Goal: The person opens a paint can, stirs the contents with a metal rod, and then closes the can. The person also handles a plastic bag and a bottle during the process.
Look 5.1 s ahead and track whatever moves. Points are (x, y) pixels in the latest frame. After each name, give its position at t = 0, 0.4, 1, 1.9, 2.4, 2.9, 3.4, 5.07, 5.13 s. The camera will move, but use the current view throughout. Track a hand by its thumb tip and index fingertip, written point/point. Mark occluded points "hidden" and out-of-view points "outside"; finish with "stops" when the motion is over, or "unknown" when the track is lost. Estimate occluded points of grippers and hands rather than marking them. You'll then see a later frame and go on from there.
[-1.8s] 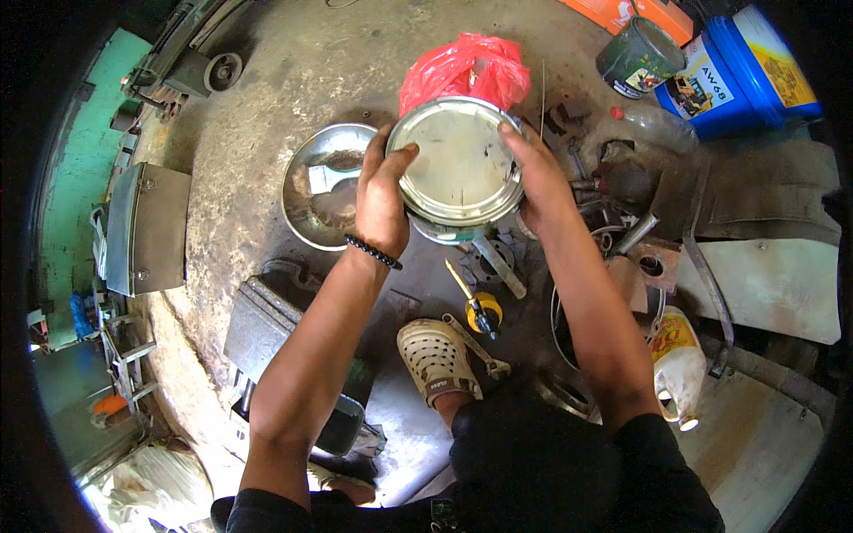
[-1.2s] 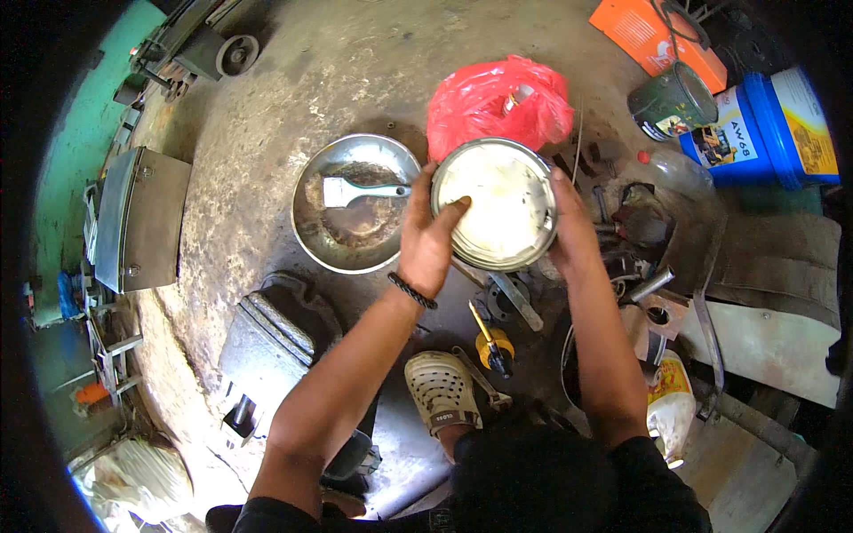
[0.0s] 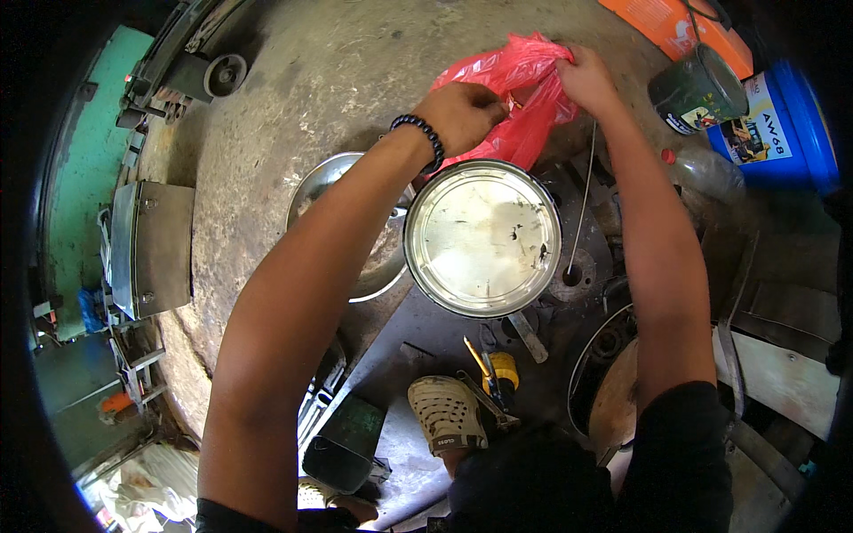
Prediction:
red plastic bag: (517, 96) (497, 103) (517, 106) (698, 82) (714, 175) stops
glass bottle with red label: (517, 100) (536, 83) (487, 110) (322, 215) (219, 458) (271, 506) (308, 484) (312, 491) (311, 492)
gold bottle cap: hidden (538, 66) hidden hidden hidden hidden (300, 483) (306, 488) (305, 488)
flat metal bar: (526, 334) (526, 334) (526, 334) (526, 334) (510, 317) hidden hidden (319, 496) (317, 498)
left hand: (505, 111)/(496, 109) (543, 97)/(522, 66) (486, 89)/(479, 83) (284, 183)/(286, 167) (192, 481)/(183, 467) (260, 507)/(253, 502) (301, 482)/(292, 478) (308, 479)/(297, 486) (305, 479)/(296, 487)
right hand: (553, 58)/(555, 56) (546, 75)/(548, 79) (555, 72)/(557, 75) (703, 115)/(710, 102) (530, 318)/(557, 304) (625, 286)/(620, 267) unknown

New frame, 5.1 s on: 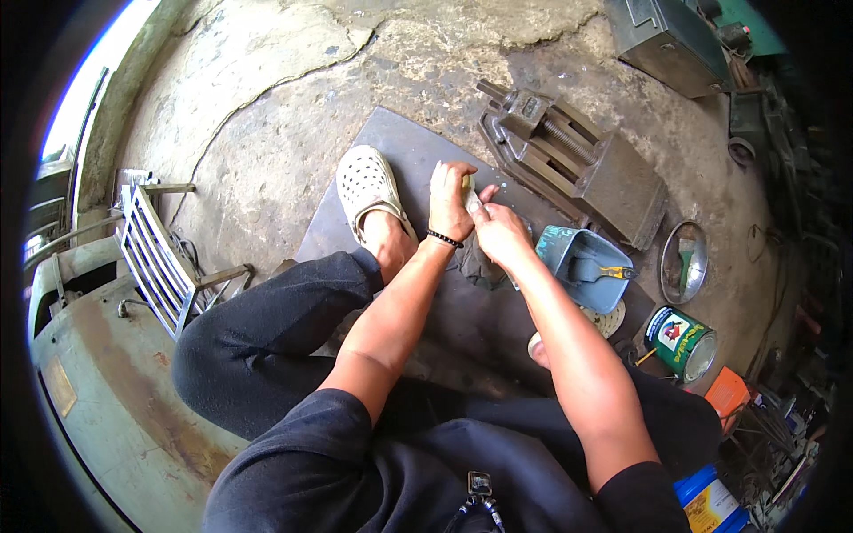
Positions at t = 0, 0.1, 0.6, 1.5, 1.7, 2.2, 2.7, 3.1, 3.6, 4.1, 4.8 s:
glass bottle with red label: (469, 195) (468, 193) (453, 178) (451, 180) (451, 180) (456, 181) (459, 179) (439, 170) (468, 154) (464, 176) (460, 174)
gold bottle cap: (467, 181) (467, 180) (452, 168) (453, 171) (453, 172) (457, 174) (460, 172) (439, 164) (469, 150) (447, 160) hidden
flat metal bar: (477, 211) (476, 209) (454, 183) (472, 184) (471, 200) (460, 201) (461, 189) (445, 180) (532, 193) (796, 330) (682, 334)
left hand: (495, 192)/(472, 168) (494, 188)/(471, 168) (473, 158)/(460, 161) (491, 172)/(480, 164) (470, 175)/(466, 151) (477, 177)/(462, 168) (477, 161)/(463, 162) (457, 151)/(443, 157) (494, 143)/(472, 145) (470, 153)/(453, 151) (393, 88)/(383, 93)
right hand: (476, 207)/(479, 218) (474, 205)/(478, 217) (455, 187)/(463, 204) (469, 191)/(468, 206) (471, 200)/(474, 222) (458, 200)/(459, 219) (459, 194)/(462, 211) (448, 185)/(451, 202) (526, 180)/(516, 183) (789, 313)/(782, 306) (681, 321)/(678, 318)

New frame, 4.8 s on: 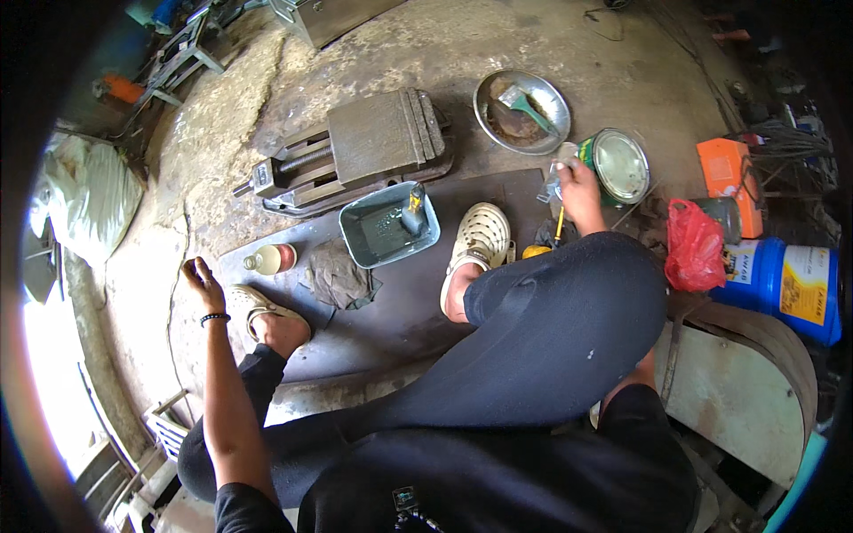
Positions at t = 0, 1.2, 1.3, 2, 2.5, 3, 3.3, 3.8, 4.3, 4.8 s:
glass bottle with red label: (272, 260) (272, 260) (272, 260) (287, 288) (414, 277) (417, 275) (416, 276) (417, 277) (417, 276) (408, 248)
gold bottle cap: hidden (189, 281) (199, 307) (173, 277) (140, 233) (156, 246) (153, 248) (155, 251) (152, 253) hidden
flat metal bar: (557, 173) (512, 202) stops
left hand: (198, 256)/(200, 261) (199, 276)/(196, 288) (208, 305)/(205, 315) (140, 269)/(151, 258) (147, 240)/(153, 207) (167, 254)/(167, 224) (165, 255)/(164, 227) (163, 262)/(164, 237) (164, 263)/(164, 235) (288, 214)/(293, 178)
right hand: (557, 162)/(556, 162) (301, 289)/(291, 219) (286, 291)/(291, 224) (292, 310)/(282, 261) (401, 302)/(420, 264) (408, 295)/(431, 264) (407, 295)/(430, 265) (406, 296)/(431, 263) (406, 294)/(431, 262) (392, 274)/(418, 225)

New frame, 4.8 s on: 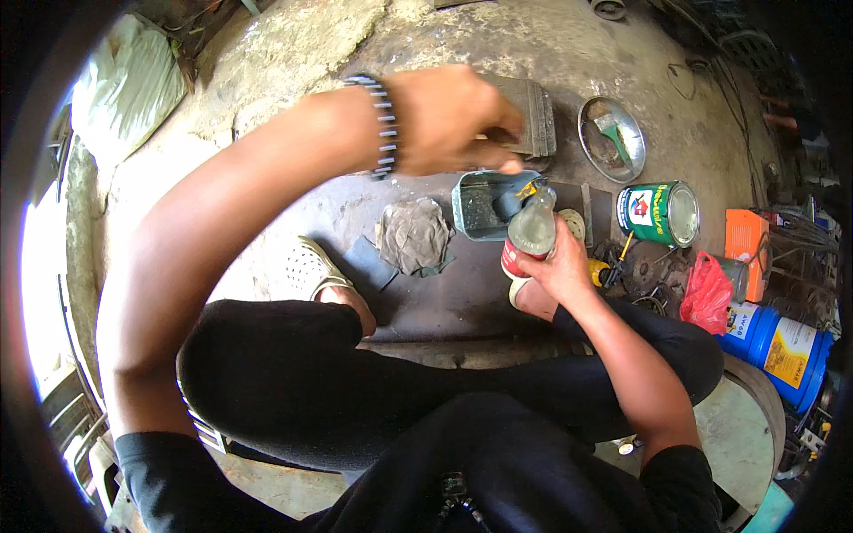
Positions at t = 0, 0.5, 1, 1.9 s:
glass bottle with red label: (530, 233) (605, 145) (610, 122) (692, 164)
left hand: (508, 165)/(500, 130) (643, 116)/(615, 96) (634, 95)/(619, 66) (703, 146)/(674, 67)
right hand: (512, 254)/(541, 216) (586, 168)/(607, 123) (593, 153)/(605, 113) (672, 177)/(699, 152)

